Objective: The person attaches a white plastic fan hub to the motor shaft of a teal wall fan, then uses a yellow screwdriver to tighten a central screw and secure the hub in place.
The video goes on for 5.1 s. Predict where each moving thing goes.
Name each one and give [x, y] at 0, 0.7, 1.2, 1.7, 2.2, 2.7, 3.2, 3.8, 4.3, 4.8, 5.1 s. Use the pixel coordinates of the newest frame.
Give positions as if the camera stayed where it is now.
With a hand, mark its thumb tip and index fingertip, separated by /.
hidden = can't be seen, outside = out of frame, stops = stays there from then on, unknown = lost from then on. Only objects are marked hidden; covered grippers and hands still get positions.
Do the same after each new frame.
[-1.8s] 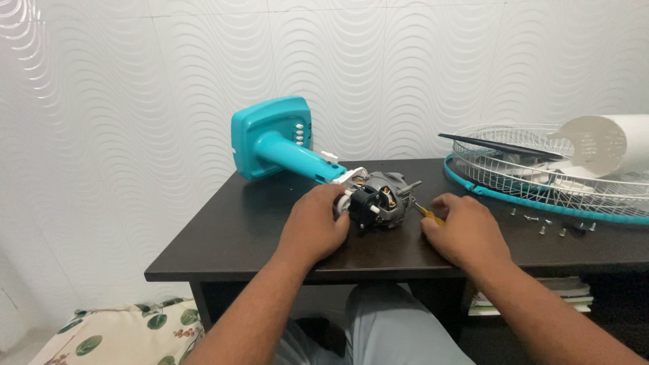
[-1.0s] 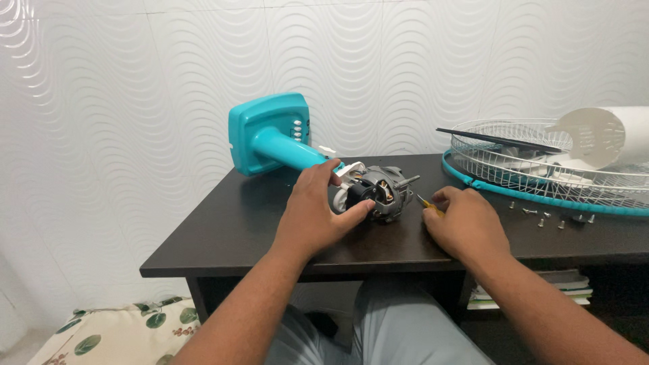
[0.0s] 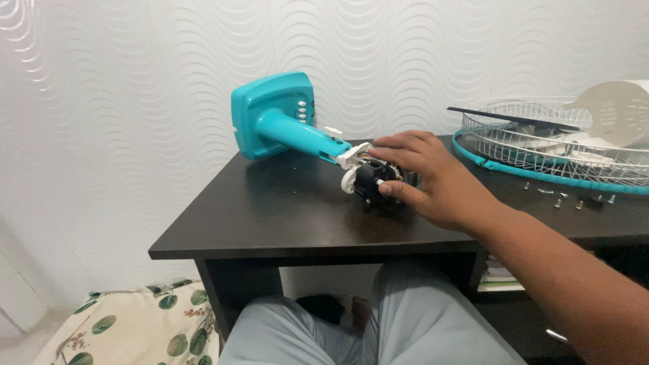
teal fan body with motor: [310, 140] [311, 134] [311, 134] [311, 134] [311, 134] [311, 134] [311, 134] [311, 134] [311, 134] [312, 130] [299, 126]
yellow screwdriver: [442, 180] [458, 183] stops
white slotted plastic fan hub: hidden hidden hidden hidden hidden hidden [542, 139] [538, 95] [461, 126] [466, 144] [471, 143]
flat black plastic lid: [513, 119] [513, 119] [513, 119] [513, 119] [509, 110] [507, 107] [544, 112] stops
left hand: outside [279, 176]/[297, 137] [322, 195]/[308, 163] [311, 180]/[310, 180] [313, 180]/[313, 180] [314, 179]/[314, 181] [315, 179]/[316, 182] [314, 180]/[315, 182] [319, 160]/[299, 155] [330, 125]/[327, 136] [321, 137]/[323, 132]
right hand: [382, 192]/[369, 154] [477, 173]/[472, 169] [430, 182]/[436, 151] [447, 185]/[453, 168] [538, 122]/[536, 117] [530, 124]/[527, 111] [516, 122]/[544, 126] [525, 83]/[548, 79] [481, 121]/[461, 123] [481, 139]/[467, 134] [482, 143]/[466, 137]

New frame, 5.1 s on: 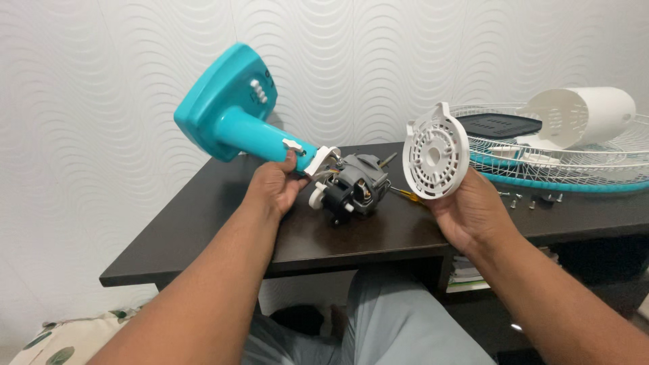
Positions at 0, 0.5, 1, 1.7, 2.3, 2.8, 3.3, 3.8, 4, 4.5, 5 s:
teal fan body with motor: [270, 141] [271, 118] [261, 121] [239, 126] [240, 118] [234, 121] [240, 119] [218, 158] [214, 172] [200, 166] [192, 172]
white slotted plastic fan hub: [435, 154] [456, 152] [407, 102] [366, 114] [355, 153] [365, 182] [362, 181] [348, 165] [351, 165] [368, 168] [369, 175]
left hand: [293, 150]/[295, 145] [279, 145]/[287, 127] [295, 131]/[298, 126] [287, 133]/[290, 131] [289, 132]/[302, 132] [299, 138]/[300, 139] [305, 130]/[305, 137] [282, 138]/[282, 152] [279, 139]/[290, 160] [300, 189]/[270, 170] [329, 217]/[333, 167]
right hand: [444, 154]/[430, 148] [449, 149]/[431, 144] [440, 86]/[406, 105] [346, 120]/[382, 110] [336, 168]/[370, 142] [350, 201]/[373, 169] [349, 200]/[364, 168] [339, 216]/[359, 145] [340, 212]/[360, 147] [360, 211]/[374, 153] [365, 218]/[381, 157]

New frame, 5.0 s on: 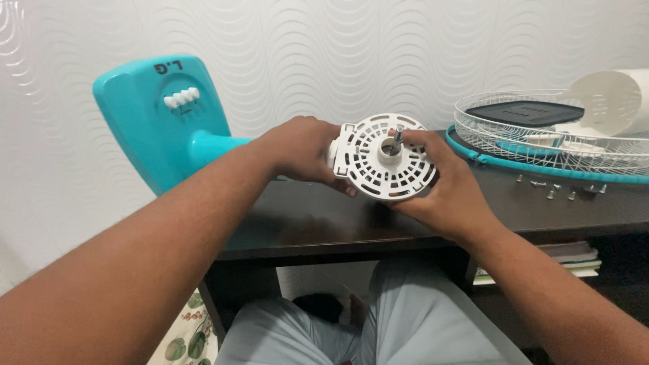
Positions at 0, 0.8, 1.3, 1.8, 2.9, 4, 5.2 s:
teal fan body with motor: [218, 148] [210, 151] [206, 147] [204, 150] [204, 148] [203, 135] [187, 143]
left hand: [348, 198]/[353, 149] [344, 200]/[348, 172] [337, 200]/[345, 176] [337, 198]/[347, 176] [334, 195]/[345, 172] [330, 186]/[354, 171] [384, 142]/[354, 167]
right hand: [384, 200]/[402, 138] [378, 209]/[401, 136] [378, 210]/[425, 121] [382, 207]/[428, 118] [382, 208]/[428, 118] [382, 209]/[426, 119] [384, 219]/[425, 123]

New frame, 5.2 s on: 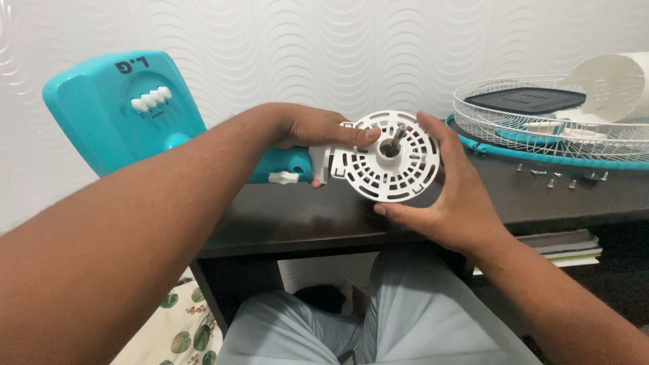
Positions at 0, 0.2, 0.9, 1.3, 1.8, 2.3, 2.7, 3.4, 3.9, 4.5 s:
teal fan body with motor: [182, 140] [182, 138] [200, 148] stops
left hand: [383, 136]/[353, 163] [387, 137]/[355, 167] [389, 126]/[362, 151] [384, 115]/[356, 171] [386, 126]/[354, 172] [383, 131]/[352, 174] [385, 129]/[351, 173] [383, 129]/[354, 172] [383, 127]/[353, 172] [381, 124]/[353, 172]
right hand: [383, 215]/[425, 117] [382, 212]/[432, 110] [386, 194]/[423, 116] [382, 196]/[417, 118] [385, 200]/[416, 118] [393, 183]/[412, 121] [390, 185]/[410, 119] [387, 188]/[412, 121] [393, 182]/[417, 119] [627, 179]/[628, 177]

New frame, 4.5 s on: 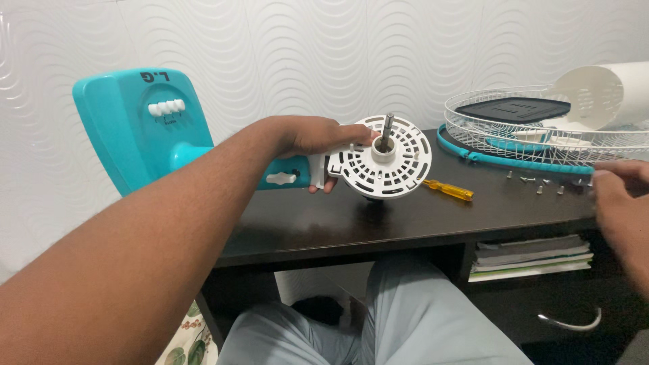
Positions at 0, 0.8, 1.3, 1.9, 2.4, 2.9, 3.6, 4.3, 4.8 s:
small silver screw: [590, 182] [588, 183] [587, 180] [563, 151] [442, 130] [490, 187] stops
small silver screw: [561, 190] [561, 190] [561, 190] [561, 190] hidden hidden [559, 189] [463, 148] [421, 148]
right hand: [608, 183]/[609, 181] [595, 185]/[598, 180] [591, 181]/[592, 181] [575, 153]/[586, 150] [459, 141]/[467, 145] [498, 191]/[501, 186] [565, 183]/[572, 175] [478, 157]/[488, 152] [424, 159]/[430, 148]

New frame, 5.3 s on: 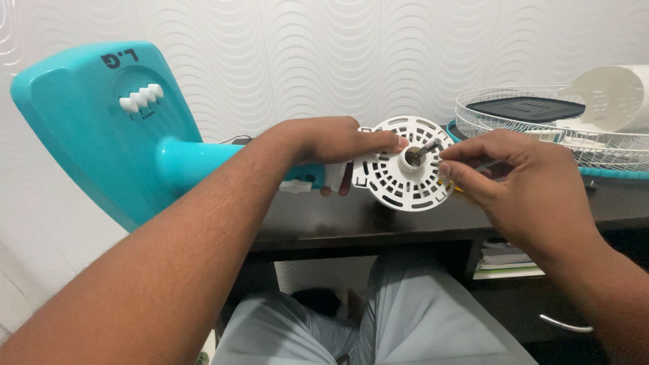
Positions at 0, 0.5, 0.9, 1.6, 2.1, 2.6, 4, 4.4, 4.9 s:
teal fan body with motor: [205, 162] [203, 162] [202, 163] [201, 162] [190, 158] [181, 138] [192, 168] [189, 170] [184, 170]
white slotted plastic fan hub: [409, 162] [409, 162] [410, 162] [408, 158] [405, 151] [395, 145] [398, 150] [401, 152] [404, 149]
small silver screw: [441, 160] [437, 161] [436, 162] [431, 158] [427, 144] [415, 135] [423, 143] [428, 154] [432, 147]
left hand: [402, 142]/[363, 181] [404, 142]/[363, 181] [404, 140]/[367, 180] [403, 136]/[368, 180] [400, 128]/[369, 173] [387, 110]/[362, 170] [365, 187]/[340, 176] [362, 208]/[345, 171] [385, 193]/[340, 170]
right hand: [445, 175]/[450, 164] [440, 173]/[445, 165] [439, 172]/[439, 165] [440, 168]/[441, 159] [435, 157]/[440, 150] [420, 139]/[426, 146] [427, 150]/[433, 146] [429, 164]/[446, 161] [436, 156]/[450, 148]

